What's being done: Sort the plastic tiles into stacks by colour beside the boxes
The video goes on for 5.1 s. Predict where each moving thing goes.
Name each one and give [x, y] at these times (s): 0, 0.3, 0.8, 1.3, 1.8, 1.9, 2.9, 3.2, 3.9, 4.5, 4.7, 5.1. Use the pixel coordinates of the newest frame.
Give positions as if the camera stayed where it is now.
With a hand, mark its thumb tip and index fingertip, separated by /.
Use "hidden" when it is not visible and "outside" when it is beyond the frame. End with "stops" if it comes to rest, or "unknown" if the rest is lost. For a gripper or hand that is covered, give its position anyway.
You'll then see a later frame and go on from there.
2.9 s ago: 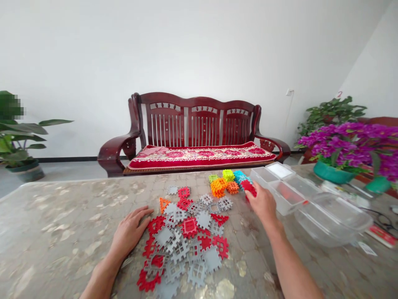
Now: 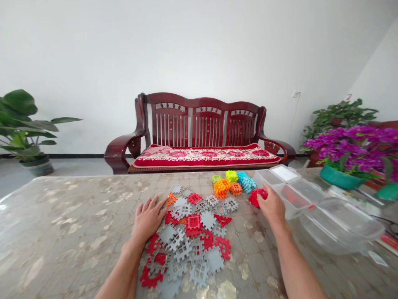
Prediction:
red plastic tile: [195, 199] [195, 199] [191, 197] [194, 193] [222, 193] [235, 186] [260, 195] stops
right hand: [260, 194]/[263, 185] [249, 194]/[246, 188] [191, 200]/[194, 191] [194, 198]/[195, 185] [223, 197]/[224, 188] [235, 191]/[237, 181] [225, 216]/[219, 205] [219, 227]/[211, 218] [223, 223]/[220, 208] [233, 205]/[235, 194] [234, 203]/[238, 193] [232, 209]/[230, 197]

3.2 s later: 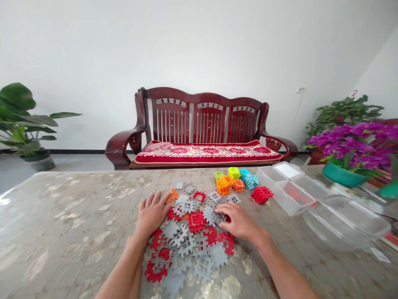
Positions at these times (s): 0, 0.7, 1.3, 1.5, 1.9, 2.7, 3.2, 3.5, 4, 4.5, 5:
grey lattice tile: [233, 199] [231, 202] [237, 197] [236, 198] [233, 200] [239, 199] [242, 198] [245, 196] hidden hidden hidden
right hand: [222, 223]/[214, 214] [226, 219]/[222, 204] [236, 201]/[238, 190] [236, 199]/[240, 190] [234, 205]/[232, 193] [240, 203]/[239, 192] [243, 201]/[244, 191] [239, 210]/[233, 205] [245, 202]/[245, 194] [243, 206]/[247, 196] [244, 200]/[248, 193]

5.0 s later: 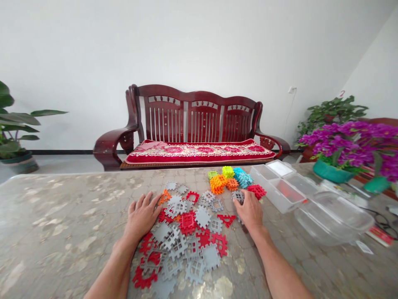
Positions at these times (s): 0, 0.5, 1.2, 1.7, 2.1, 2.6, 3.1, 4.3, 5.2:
grey lattice tile: [238, 197] [243, 217] [240, 195] stops
grey lattice tile: [208, 197] [208, 197] [208, 197] [208, 197] [208, 197] [208, 197] [208, 197] [208, 202] [217, 198]
right hand: [237, 199]/[241, 192] [249, 223]/[245, 209] [241, 200]/[243, 191] [237, 197]/[238, 192] [218, 210]/[215, 199] [222, 202]/[220, 209] [222, 206]/[224, 196] [210, 205]/[208, 205] [216, 203]/[219, 190]

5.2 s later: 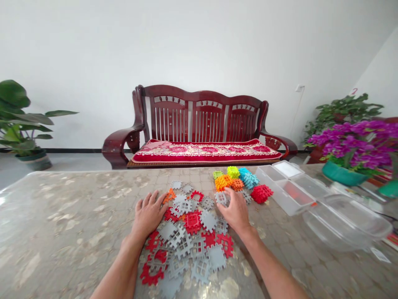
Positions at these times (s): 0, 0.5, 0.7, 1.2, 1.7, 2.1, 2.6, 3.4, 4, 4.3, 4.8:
solid grey tile: [208, 219] [208, 219] [208, 219] [208, 219] [209, 220] [223, 202] [225, 200] stops
solid grey tile: hidden hidden hidden hidden hidden [207, 217] [207, 217] [207, 215] [205, 212] [205, 212] [209, 206]
right hand: [221, 203]/[224, 190] [230, 207]/[229, 195] [230, 208]/[228, 194] [227, 205]/[225, 194] [210, 233]/[210, 214] [224, 210]/[224, 199] [227, 205]/[228, 197] [209, 222]/[208, 209] [207, 219]/[201, 206] [207, 219]/[202, 204] [213, 211]/[210, 195]

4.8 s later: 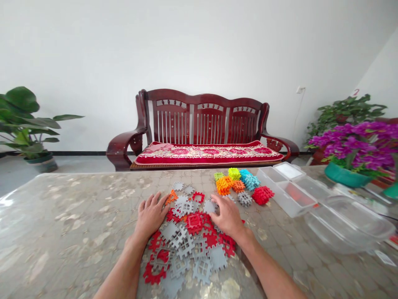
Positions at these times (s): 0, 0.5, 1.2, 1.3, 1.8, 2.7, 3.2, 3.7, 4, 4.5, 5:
solid grey tile: [210, 207] [228, 199] [228, 199] [228, 199] [228, 199] [228, 199] [228, 199] [228, 199] [228, 199] hidden hidden
grey window tile: [222, 226] [222, 226] [220, 221] [219, 220] [217, 216] [213, 209] [210, 211] [209, 213] [211, 213] [228, 200] [227, 200]
right hand: [214, 212]/[211, 196] [230, 202]/[232, 190] [225, 224]/[217, 217] [226, 223]/[217, 217] [222, 218]/[214, 211] [212, 208]/[215, 209] [218, 215]/[210, 208] [211, 221]/[206, 211] [212, 221]/[207, 212] [229, 202]/[230, 195] [228, 202]/[229, 197]

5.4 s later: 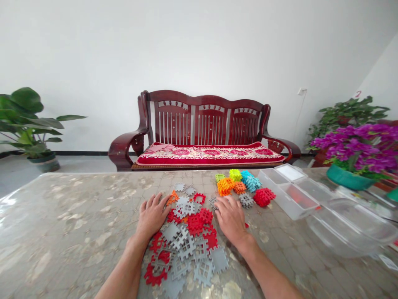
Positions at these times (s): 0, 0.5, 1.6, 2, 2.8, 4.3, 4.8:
grey lattice tile: [213, 203] [213, 203] [212, 206] [212, 207] [199, 212] [246, 197] [245, 199]
right hand: [219, 211]/[214, 207] [215, 211]/[214, 214] [216, 206]/[212, 201] [213, 210]/[212, 203] [207, 212]/[204, 205] [247, 200]/[250, 193] [214, 212]/[210, 207]

